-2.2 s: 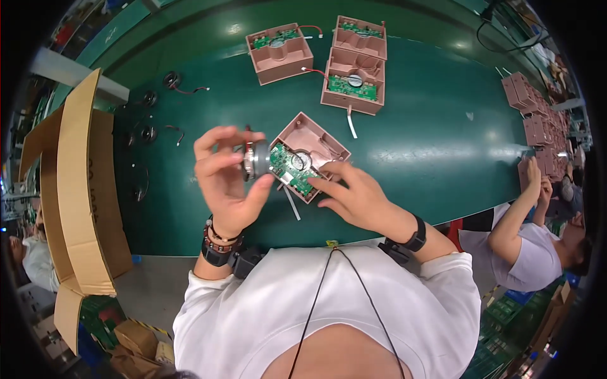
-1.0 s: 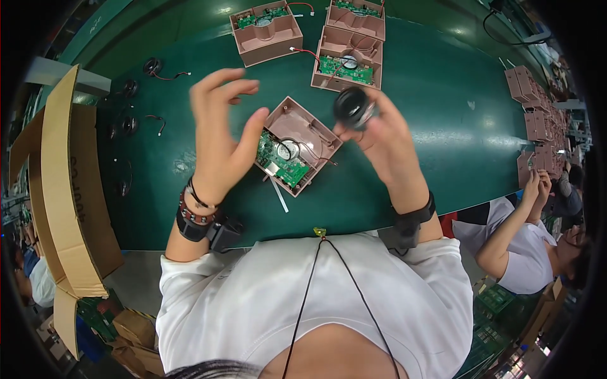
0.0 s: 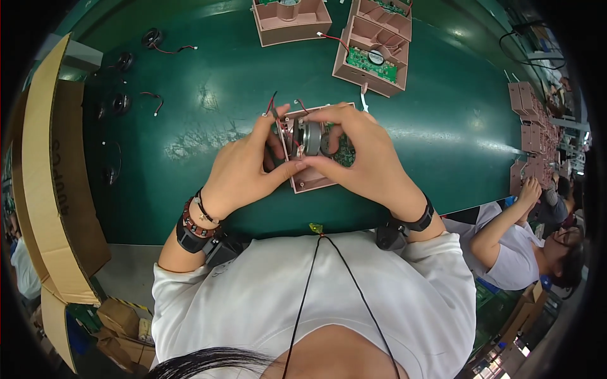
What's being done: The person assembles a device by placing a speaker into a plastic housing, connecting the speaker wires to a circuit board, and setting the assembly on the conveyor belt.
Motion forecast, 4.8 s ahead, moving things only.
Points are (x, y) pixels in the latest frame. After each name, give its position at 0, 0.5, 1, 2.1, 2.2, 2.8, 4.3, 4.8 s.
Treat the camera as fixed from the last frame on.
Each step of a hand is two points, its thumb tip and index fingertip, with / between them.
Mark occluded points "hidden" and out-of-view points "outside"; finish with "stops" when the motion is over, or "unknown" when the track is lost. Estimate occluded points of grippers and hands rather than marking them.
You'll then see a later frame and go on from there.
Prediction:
round black speaker with wires: (306, 138) (300, 136) (298, 137) stops
right hand: (310, 162)/(310, 118) (308, 152)/(304, 117) (309, 150)/(300, 124) (309, 152)/(303, 124) (309, 152)/(304, 125) (316, 159)/(307, 130) stops

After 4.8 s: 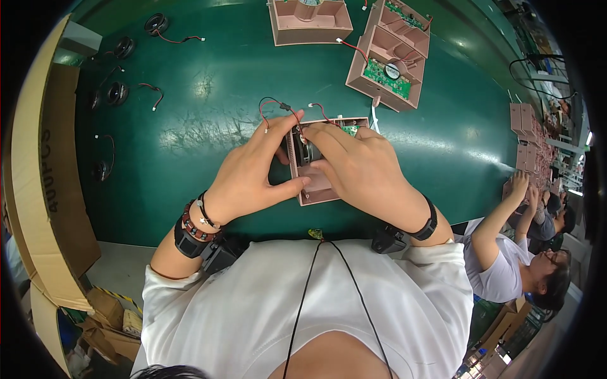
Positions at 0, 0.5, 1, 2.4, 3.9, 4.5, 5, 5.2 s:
right hand: (319, 169)/(317, 138) (318, 165)/(312, 136) (319, 167)/(317, 135) (277, 114)/(259, 90) (341, 123)/(342, 117) (343, 118)/(346, 113) (331, 137)/(336, 129) (333, 138)/(338, 131)

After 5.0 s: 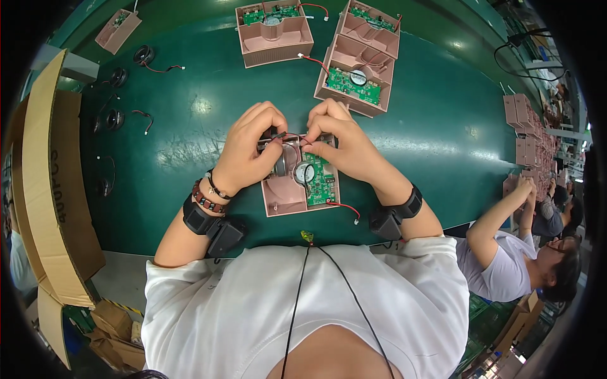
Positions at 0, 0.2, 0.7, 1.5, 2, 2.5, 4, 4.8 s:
left hand: (273, 143)/(276, 133) (271, 143)/(276, 134) (271, 144)/(278, 135) (276, 120)/(281, 121) (279, 121)/(283, 123) (279, 116)/(282, 121) (279, 139)/(276, 122) (280, 140)/(277, 122)

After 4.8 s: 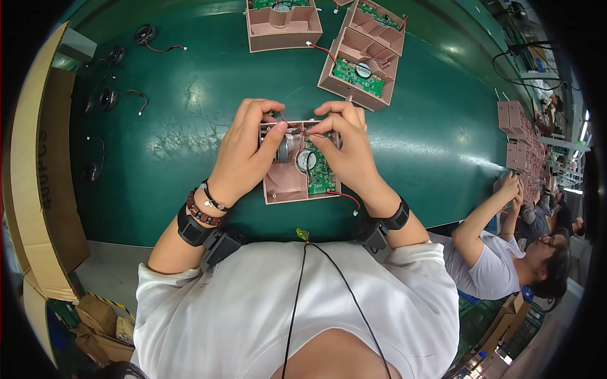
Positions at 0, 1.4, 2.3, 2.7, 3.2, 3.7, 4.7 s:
pink plastic housing with circuit board: (419, 8) (419, 8) (419, 8) (436, 19) (430, 52) (424, 83) (424, 82)
left hand: (282, 126)/(279, 109) (285, 128)/(278, 109) (286, 134)/(283, 113) (283, 143)/(283, 121) (282, 156)/(279, 130) (282, 156)/(279, 145) (287, 137)/(287, 128)
right hand: (311, 141)/(312, 134) (322, 135)/(314, 133) (436, 44)/(448, 39) (429, 35)/(439, 31) (426, 75)/(441, 91) (413, 108)/(421, 107) (308, 138)/(313, 129)

